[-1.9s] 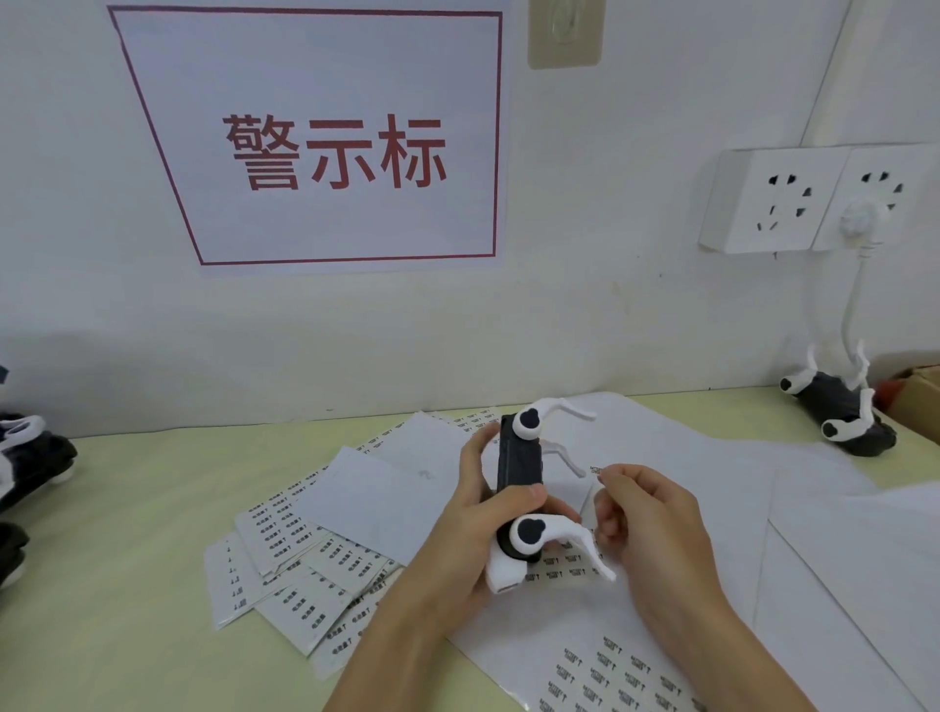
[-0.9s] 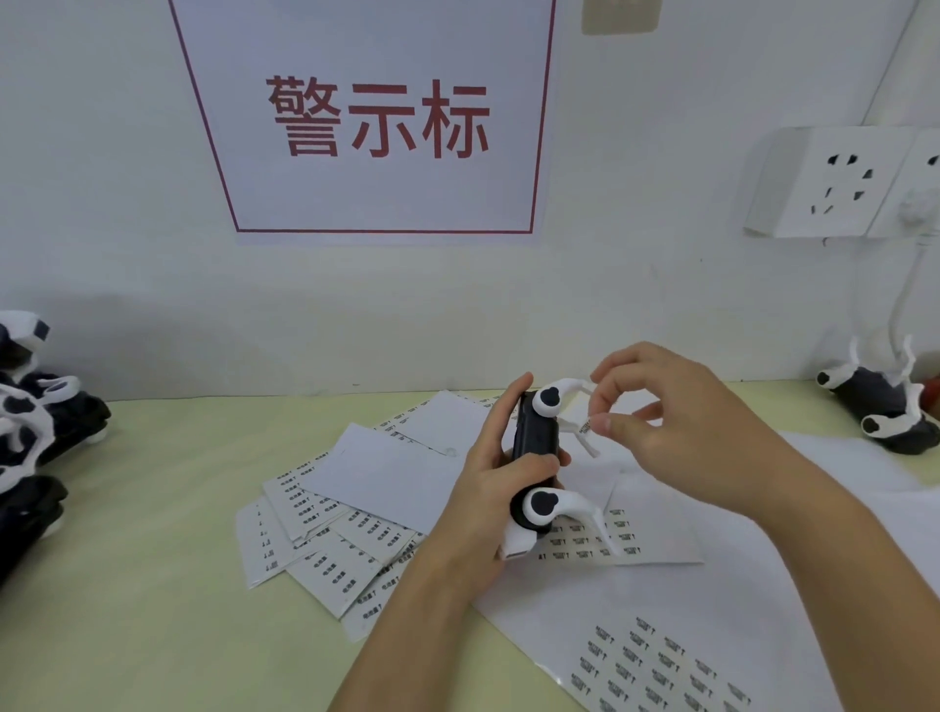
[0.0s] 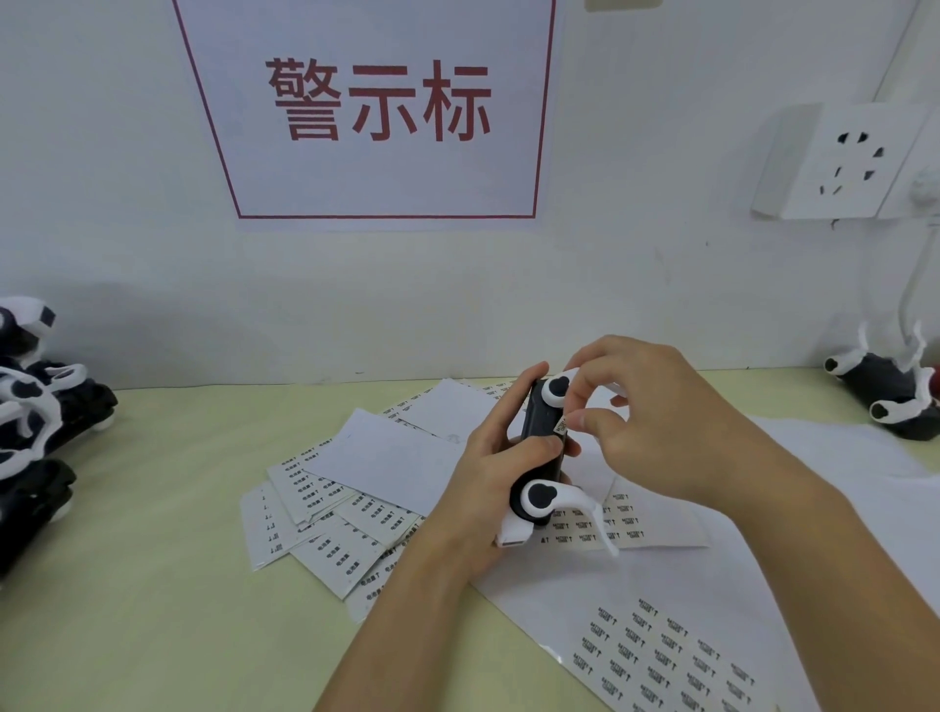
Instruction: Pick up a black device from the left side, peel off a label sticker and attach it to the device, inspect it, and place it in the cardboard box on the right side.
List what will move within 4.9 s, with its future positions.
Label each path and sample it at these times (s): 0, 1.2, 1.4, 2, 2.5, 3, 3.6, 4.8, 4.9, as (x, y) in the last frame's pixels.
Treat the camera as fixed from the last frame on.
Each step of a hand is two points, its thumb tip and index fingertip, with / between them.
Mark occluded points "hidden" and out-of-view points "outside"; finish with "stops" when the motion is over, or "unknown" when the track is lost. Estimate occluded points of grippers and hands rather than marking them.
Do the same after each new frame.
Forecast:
small white label sticker: (561, 426) (554, 423) (551, 420) (546, 418) (545, 417) (549, 418) (551, 420) (543, 416) (543, 417)
left hand: (568, 450)/(561, 368) (563, 434)/(554, 369) (560, 433)/(550, 367) (558, 432)/(546, 366) (559, 433)/(545, 366) (559, 441)/(548, 366) (561, 442)/(550, 365) (555, 431)/(550, 365) (553, 434)/(551, 365)
right hand: (564, 411)/(567, 426) (559, 408)/(560, 424) (557, 406)/(554, 424) (557, 408)/(549, 420) (556, 404)/(550, 413) (558, 409)/(555, 411) (554, 418)/(557, 438) (544, 412)/(547, 428) (544, 414)/(547, 427)

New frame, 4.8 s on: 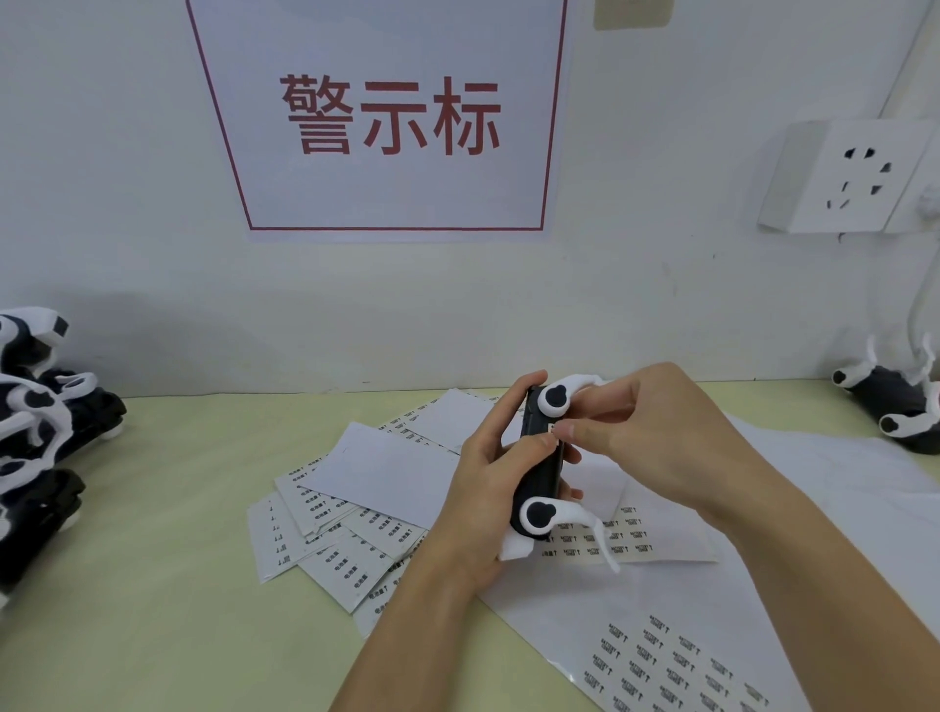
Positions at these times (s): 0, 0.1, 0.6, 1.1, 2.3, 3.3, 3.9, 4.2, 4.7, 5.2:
black robot dog toy with white legs: (539, 460) (539, 459) (538, 458) (536, 456) (543, 388) (582, 391) (570, 401) (598, 416) outside hidden
small white label sticker: (552, 429) (552, 429) (553, 429) (548, 428) (572, 389) (615, 392) (590, 409) (624, 416) hidden hidden
left hand: (564, 444)/(559, 378) (563, 447)/(559, 377) (561, 440)/(559, 378) (554, 433)/(553, 372) (476, 386)/(506, 384) (526, 407)/(531, 380) (519, 406)/(516, 383) (519, 397)/(546, 404) (487, 433)/(528, 426) (479, 433)/(564, 452)
right hand: (553, 425)/(556, 440) (553, 426)/(556, 440) (544, 431)/(558, 446) (583, 364)/(572, 386) (587, 382)/(589, 319) (641, 386)/(606, 367) (610, 414)/(623, 399) (659, 409)/(629, 412) outside outside

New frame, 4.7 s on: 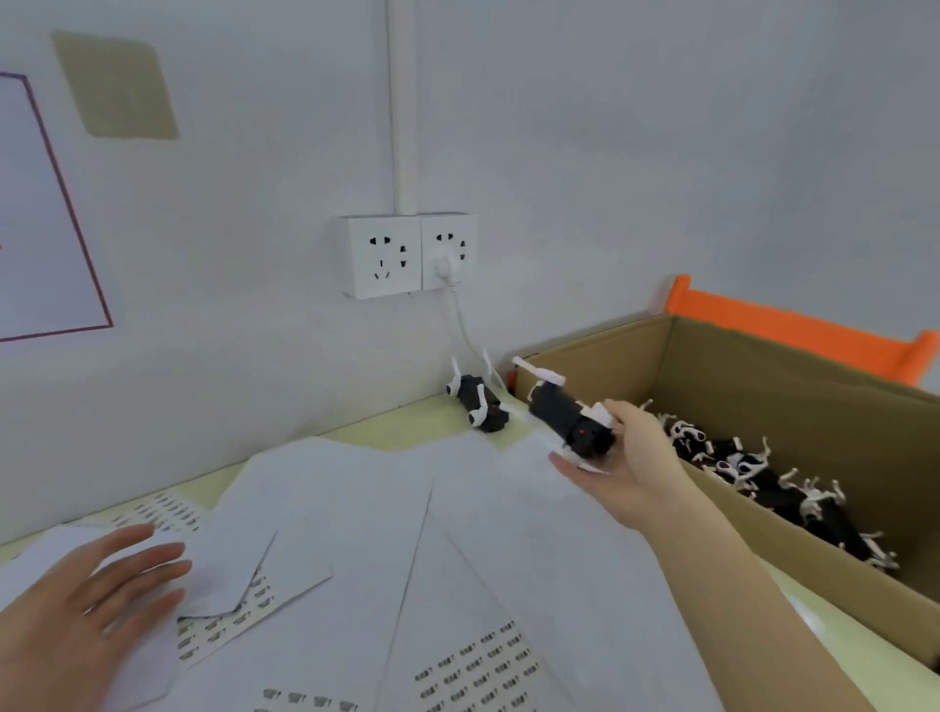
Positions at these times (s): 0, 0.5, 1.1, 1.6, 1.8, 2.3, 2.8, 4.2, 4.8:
black robot dog toy with white legs: hidden hidden hidden hidden hidden hidden hidden (80, 570) (158, 552)
left hand: (95, 568)/(146, 540) (83, 573)/(205, 548) (143, 568)/(171, 547) outside outside outside outside (53, 622)/(54, 573) (110, 568)/(118, 529)
right hand: (592, 408)/(578, 411) (490, 459)/(453, 458) (228, 594)/(182, 619) (255, 582)/(199, 613) (263, 566)/(214, 593) (264, 560)/(220, 585) (265, 562)/(222, 588) (272, 530)/(240, 530) (276, 523)/(228, 520)

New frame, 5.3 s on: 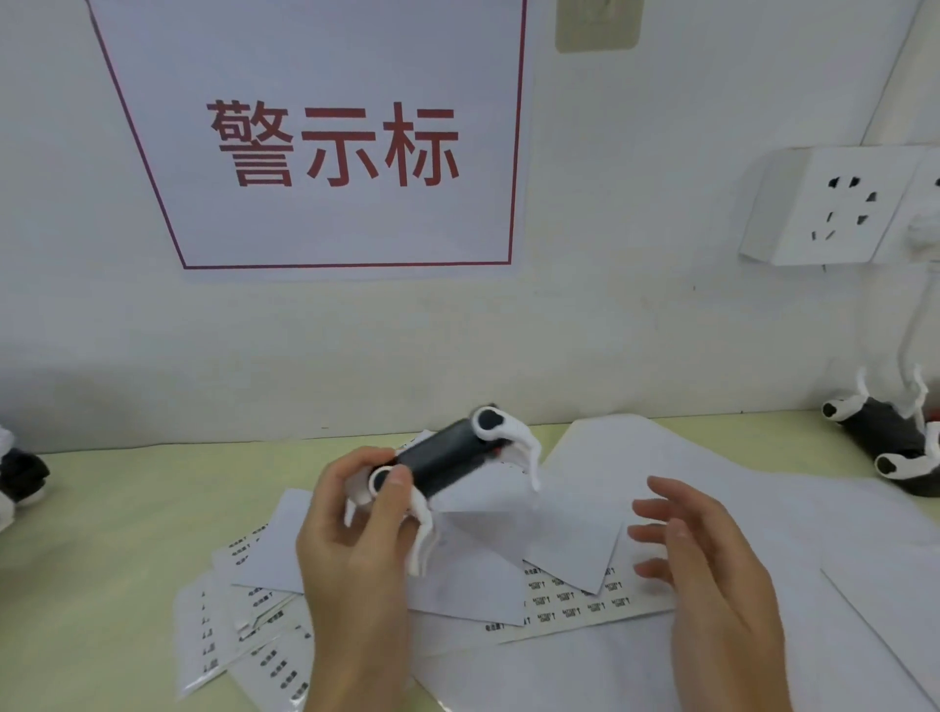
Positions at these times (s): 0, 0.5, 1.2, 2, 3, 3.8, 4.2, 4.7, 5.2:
black robot dog toy with white legs: (442, 460) (447, 480) (424, 475) stops
partly used label sheet: (573, 599) (573, 599) (573, 599) (591, 577) (609, 562) (624, 557) (625, 561) stops
left hand: (421, 468)/(394, 450) (427, 485)/(429, 461) (620, 571)/(608, 525) (539, 543)/(569, 547) (617, 565)/(601, 532) (594, 548)/(612, 556) (588, 557)/(607, 572) (588, 547)/(603, 560) (581, 549)/(592, 560)
right hand: (669, 529)/(641, 492) (642, 575)/(648, 491) (623, 572)/(636, 480) (603, 554)/(651, 476) (605, 560)/(640, 482) (597, 564)/(632, 527) (595, 570)/(626, 537) (594, 568)/(628, 538) (599, 566)/(632, 530)

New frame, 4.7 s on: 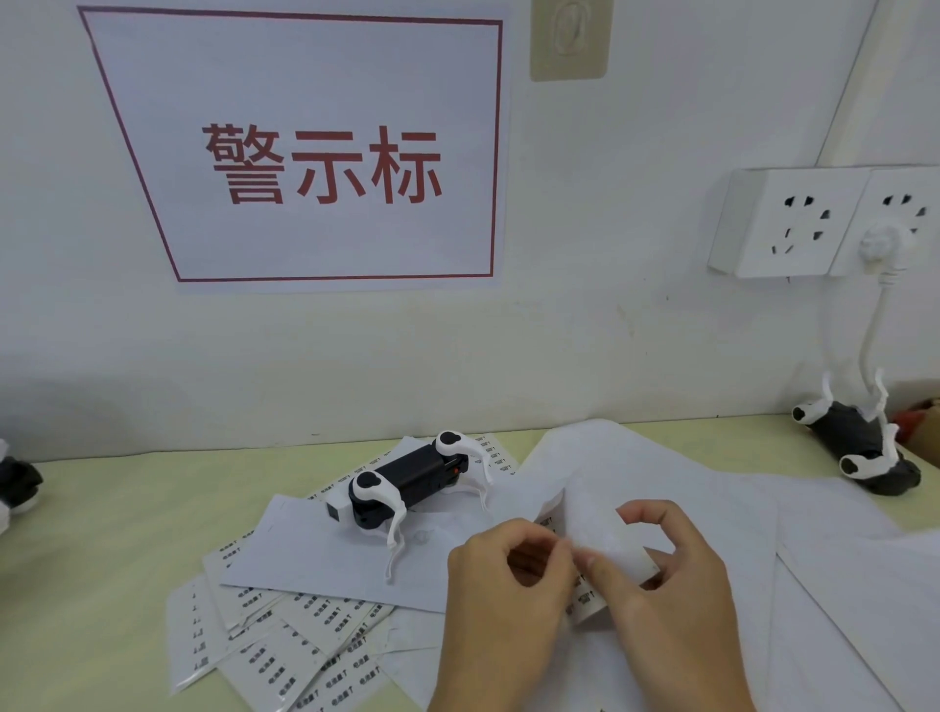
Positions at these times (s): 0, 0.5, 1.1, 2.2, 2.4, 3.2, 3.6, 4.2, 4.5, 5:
black robot dog toy with white legs: (408, 477) (408, 477) (408, 477) (408, 477) (408, 477) (408, 477) (408, 477) (417, 500) (433, 525) (474, 500)
small white label sticker: (567, 545) (557, 539) (551, 534) (578, 528) (575, 533) (569, 534) (580, 532) stops
partly used label sheet: (590, 555) (591, 557) (569, 603) stops
left hand: (565, 546)/(578, 558) (558, 548)/(568, 557) (540, 533)/(549, 547) (564, 535)/(578, 537) (565, 535)/(572, 546) (561, 536)/(573, 543) (524, 513)/(548, 513) (373, 454)/(383, 511) (438, 479)/(420, 503) (494, 477)/(504, 504)
right hand: (570, 565)/(601, 535) (575, 564)/(605, 529) (601, 545)/(577, 519) (585, 556)/(575, 547) (578, 554)/(569, 549) (573, 540)/(568, 550) (584, 535)/(580, 551) stops

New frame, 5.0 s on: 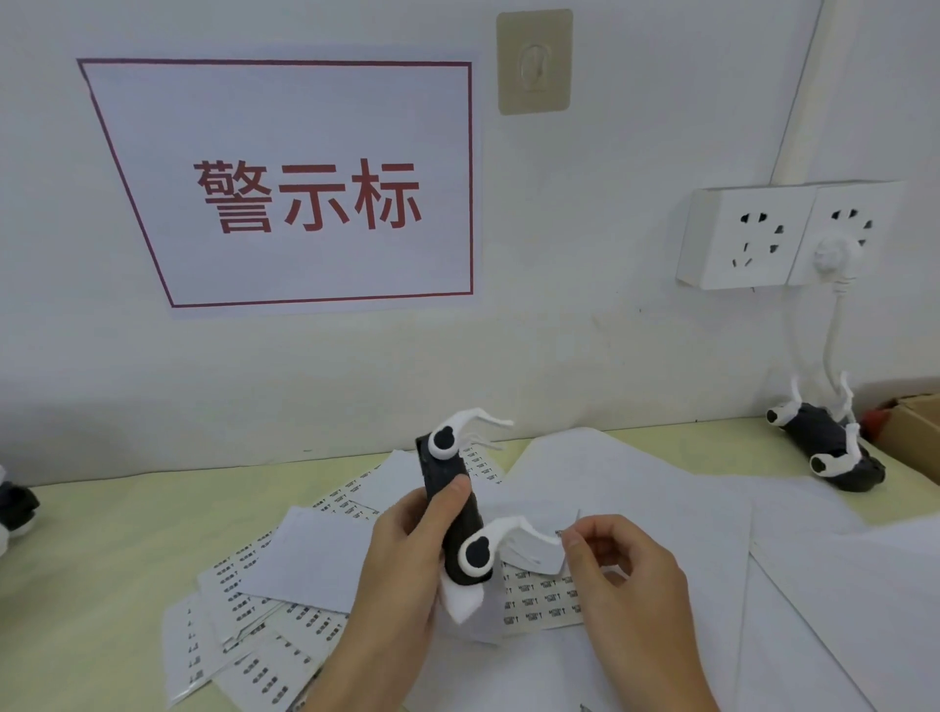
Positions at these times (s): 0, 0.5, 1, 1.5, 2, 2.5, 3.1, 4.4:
black robot dog toy with white legs: (455, 508) (484, 526) (491, 530) (484, 529) (494, 542) (491, 542) (487, 543) (479, 540)
small white label sticker: (561, 533) (562, 530) (580, 507) (519, 476) (516, 515) (511, 516) (505, 511) (497, 503)
left hand: (473, 485)/(485, 511) (510, 521)/(518, 523) (518, 520)/(496, 450) (507, 529)/(492, 447) (511, 545)/(510, 456) (515, 539)/(507, 453) (517, 523)/(500, 453) (508, 522)/(492, 448)
right hand: (564, 537)/(561, 552) (566, 531)/(562, 544) (586, 510)/(581, 523) (518, 465)/(519, 474) (516, 504)/(519, 523) (514, 503)/(509, 525) (509, 500)/(503, 524) (499, 489)/(501, 485)

